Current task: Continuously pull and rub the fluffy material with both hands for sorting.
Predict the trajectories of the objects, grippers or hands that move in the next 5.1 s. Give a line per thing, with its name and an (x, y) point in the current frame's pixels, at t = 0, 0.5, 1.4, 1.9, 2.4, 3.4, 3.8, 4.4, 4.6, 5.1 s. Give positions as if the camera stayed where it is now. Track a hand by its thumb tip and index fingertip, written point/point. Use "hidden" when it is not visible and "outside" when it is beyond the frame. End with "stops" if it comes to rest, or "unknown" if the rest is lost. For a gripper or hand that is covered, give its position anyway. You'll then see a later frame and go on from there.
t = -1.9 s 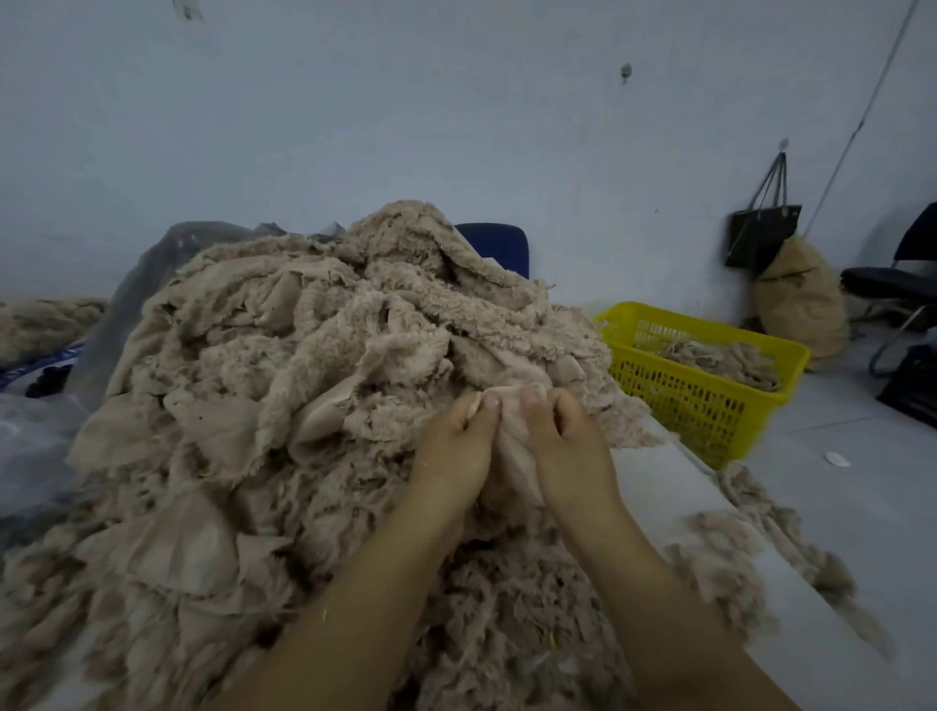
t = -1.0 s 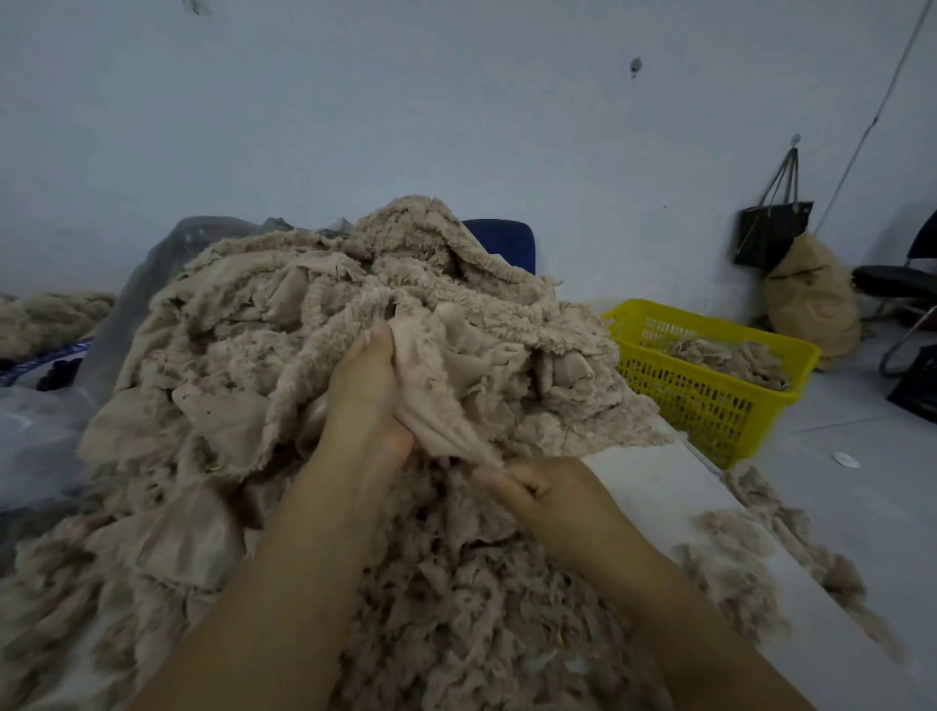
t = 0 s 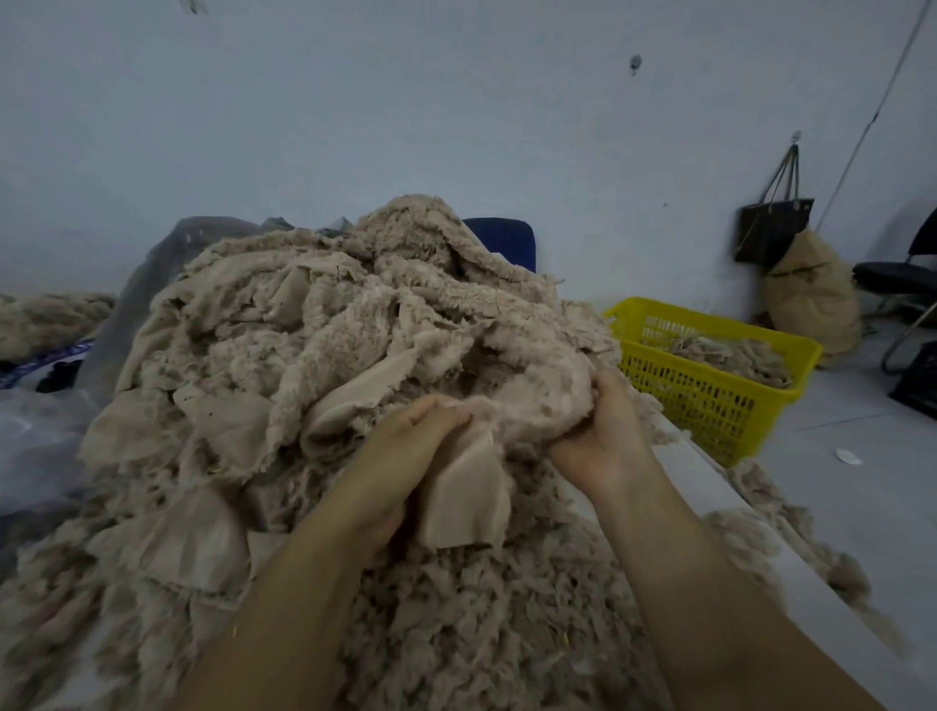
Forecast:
beige plush fabric piece: (490, 432) (489, 438) (461, 459) (485, 430) (404, 400) (501, 418) (493, 441) (475, 414) (472, 410) (456, 401)
left hand: (471, 397)/(494, 419) (544, 434)/(549, 458) (436, 343)/(469, 341) (457, 362)/(490, 402) (362, 352)/(391, 371) (523, 440)/(506, 465) (514, 363)/(537, 400) (366, 374)/(364, 361) (390, 360)/(401, 351) (412, 362)/(438, 364)
right hand: (571, 355)/(527, 352) (490, 383)/(474, 395) (534, 363)/(536, 363) (540, 407)/(531, 420) (599, 388)/(597, 430) (510, 394)/(484, 413) (465, 427)/(463, 470) (549, 431)/(524, 449) (552, 425)/(547, 433) (510, 378)/(482, 391)

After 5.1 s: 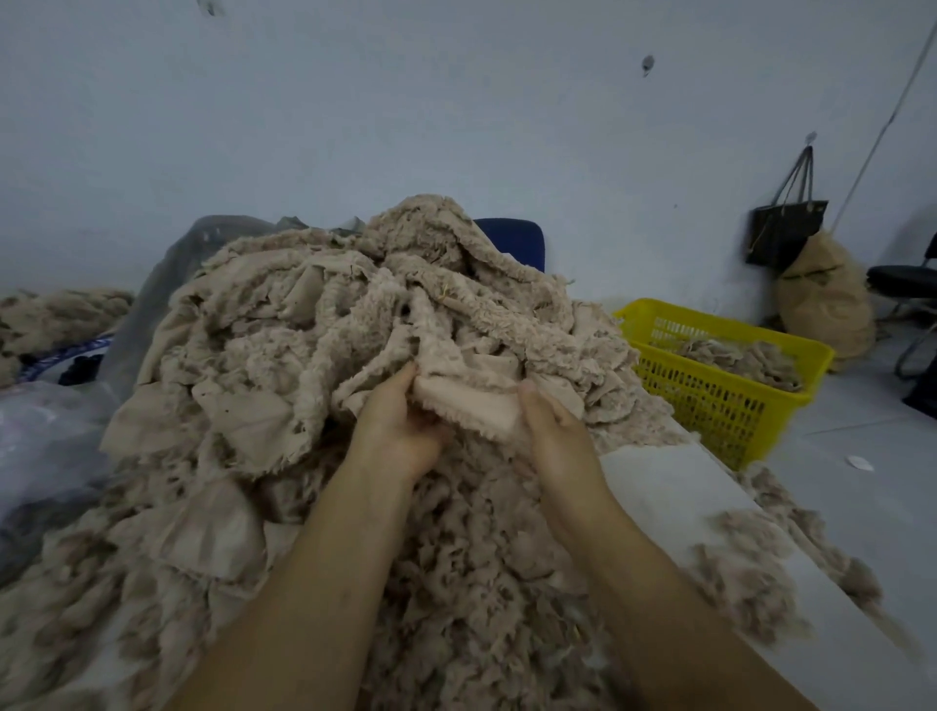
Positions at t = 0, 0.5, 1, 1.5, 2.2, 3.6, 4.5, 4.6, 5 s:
beige plush fabric piece: (468, 399) (533, 399) (555, 384) (437, 387) (520, 389) (528, 394) (530, 445) (529, 454) (445, 454)
left hand: (425, 360)/(450, 362) (495, 354)/(520, 397) (469, 317)/(523, 381) (418, 278)/(434, 275) (513, 342)/(531, 345) (535, 390)/(569, 392) (428, 385)/(455, 406) (412, 373)/(437, 384) (387, 377)/(399, 393)
right hand: (523, 377)/(495, 389) (567, 374)/(568, 420) (578, 355)/(550, 386) (545, 411)/(535, 434) (550, 361)/(517, 377) (521, 421)/(529, 448) (633, 414)/(623, 436) (662, 404)/(650, 439) (616, 442)/(611, 478)

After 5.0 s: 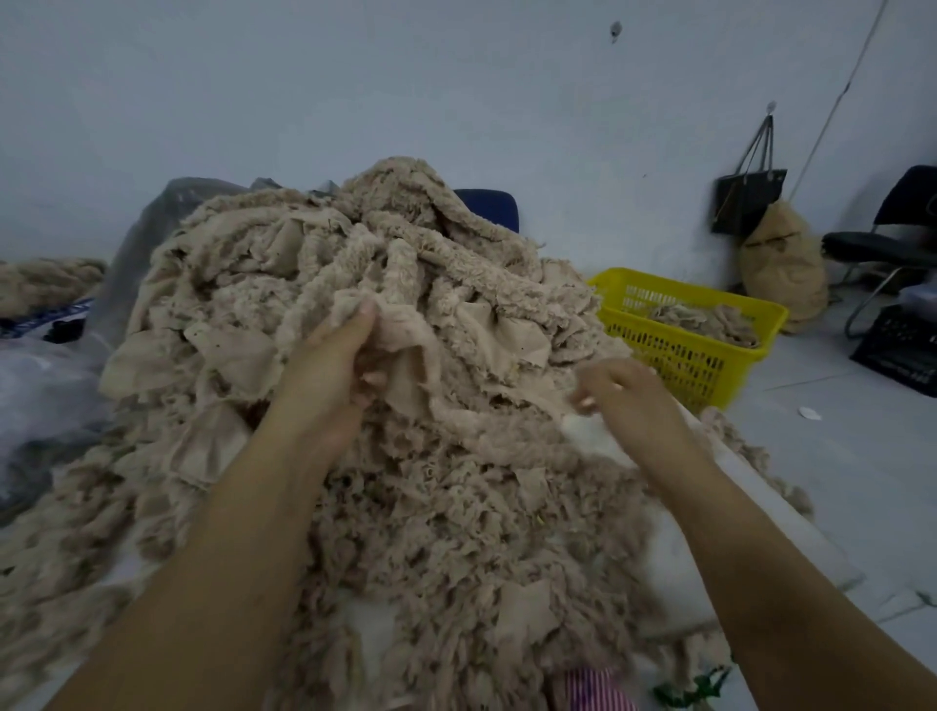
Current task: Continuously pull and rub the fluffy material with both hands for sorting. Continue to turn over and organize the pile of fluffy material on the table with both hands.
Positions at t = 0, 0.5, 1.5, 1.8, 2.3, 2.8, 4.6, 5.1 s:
beige plush fabric piece: (425, 374) (455, 338) (414, 359) (514, 355) hidden hidden hidden hidden
clump of beige fluffy scraps: hidden hidden hidden hidden (515, 509) (499, 415) hidden (535, 423)
left hand: (370, 306)/(381, 319) (311, 291)/(332, 290) (404, 314)/(416, 320) (486, 322)/(518, 340) (548, 528)/(571, 494) (457, 382)/(474, 388) unknown
right hand: (574, 362)/(570, 392) (581, 368)/(558, 380) (591, 350)/(579, 388) (476, 358)/(481, 358) (525, 458)/(521, 448) (567, 370)/(559, 372) unknown

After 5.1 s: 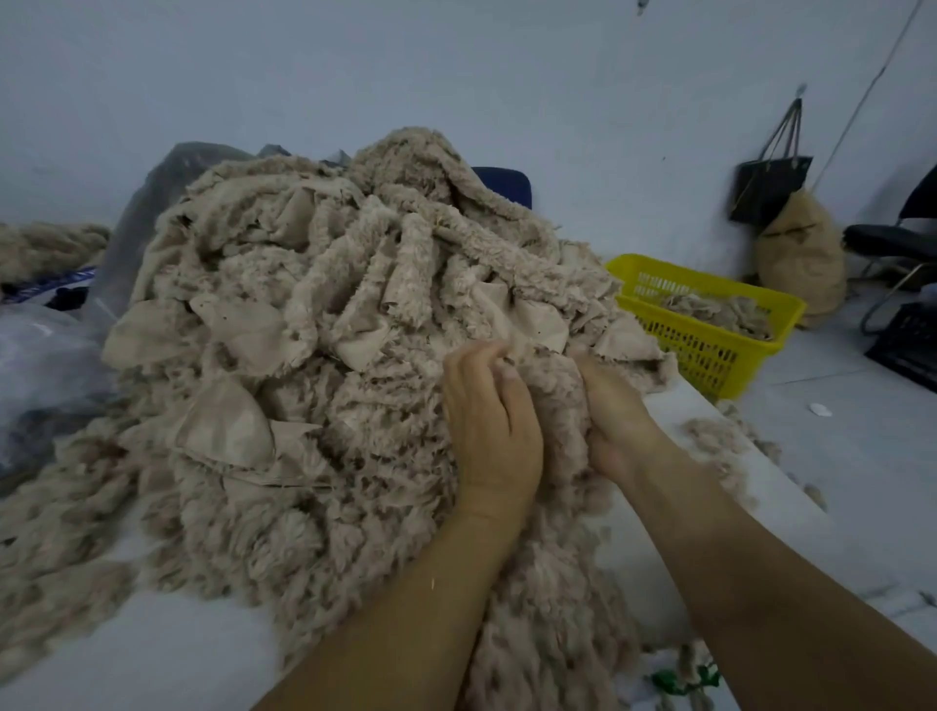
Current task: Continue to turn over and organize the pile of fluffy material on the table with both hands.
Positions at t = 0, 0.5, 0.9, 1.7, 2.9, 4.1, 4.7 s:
clump of beige fluffy scraps: (553, 410) (568, 410) (493, 325) (431, 291) (531, 315) (482, 363) (551, 339)
left hand: (501, 369)/(503, 345) (487, 364)/(490, 366) (368, 248)/(390, 221) (425, 253)/(477, 250) (508, 324)/(511, 308) (382, 345)/(394, 344) (541, 318)/(549, 304)
right hand: (556, 353)/(529, 370) (587, 347)/(557, 356) (611, 331)/(608, 341) (514, 351)/(516, 381) (531, 319)/(502, 330) (566, 300)/(548, 327) (560, 264)/(526, 290)

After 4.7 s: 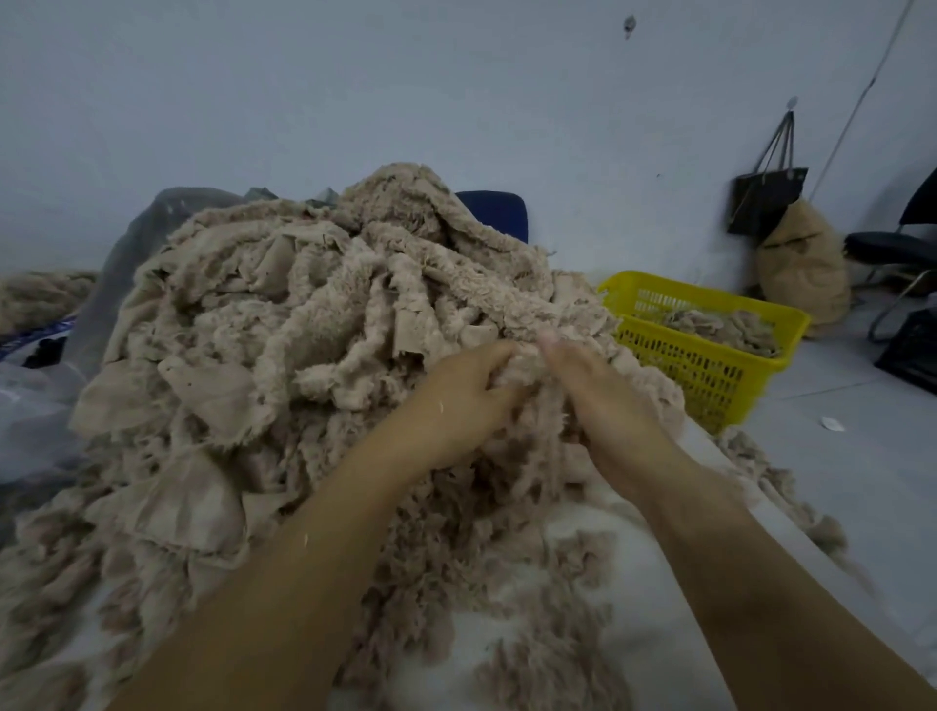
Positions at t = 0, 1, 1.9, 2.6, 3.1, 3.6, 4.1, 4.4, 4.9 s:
clump of beige fluffy scraps: (539, 396) (657, 311) hidden hidden hidden hidden hidden hidden hidden
beige plush fabric strip: (411, 308) (419, 308) (455, 396) (495, 329) (478, 388) (461, 332) (403, 352) (519, 382) (485, 401)
left hand: (528, 372)/(538, 354) (424, 311)/(429, 317) (448, 318)/(455, 326) (421, 368)/(403, 381) (442, 290)/(443, 295) (444, 284)/(474, 283) (361, 329)/(352, 307) (487, 319)/(520, 345) (424, 376)/(434, 391)
right hand: (542, 323)/(510, 345) (665, 335)/(632, 341) (458, 404)/(451, 464) (658, 317)/(608, 329) (494, 411)/(532, 458) (475, 347)/(455, 379) (617, 339)/(579, 368) (564, 340)/(537, 334) (600, 380)/(588, 383)

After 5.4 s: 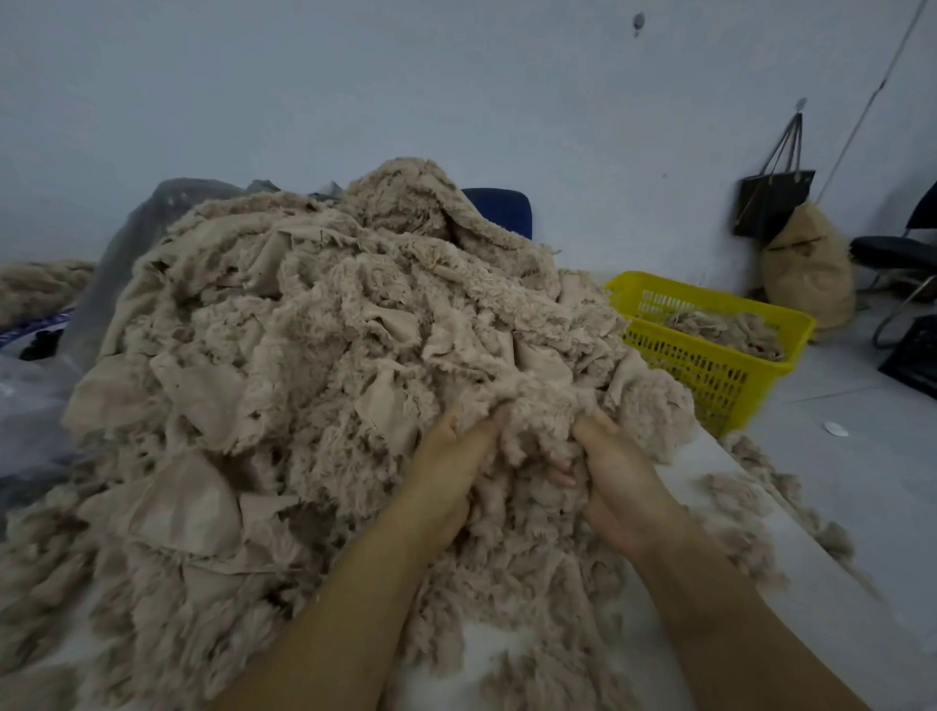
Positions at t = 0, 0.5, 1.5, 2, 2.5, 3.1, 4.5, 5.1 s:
beige plush fabric strip: (520, 418) (521, 414) (477, 427) (483, 436) (511, 440) (453, 446) (360, 366) (712, 346)
left hand: (513, 411)/(515, 398) (486, 380)/(525, 422) (446, 369)/(480, 368) (478, 394)/(502, 385) (497, 378)/(521, 390) (403, 357)/(444, 349) (357, 357)/(355, 352) (452, 351)/(451, 351)
right hand: (553, 415)/(539, 411) (569, 400)/(571, 408) (614, 400)/(620, 397) (686, 339)/(653, 342) (525, 363)/(512, 361) (482, 394)/(468, 417) (551, 368)/(517, 440) (642, 362)/(588, 364)

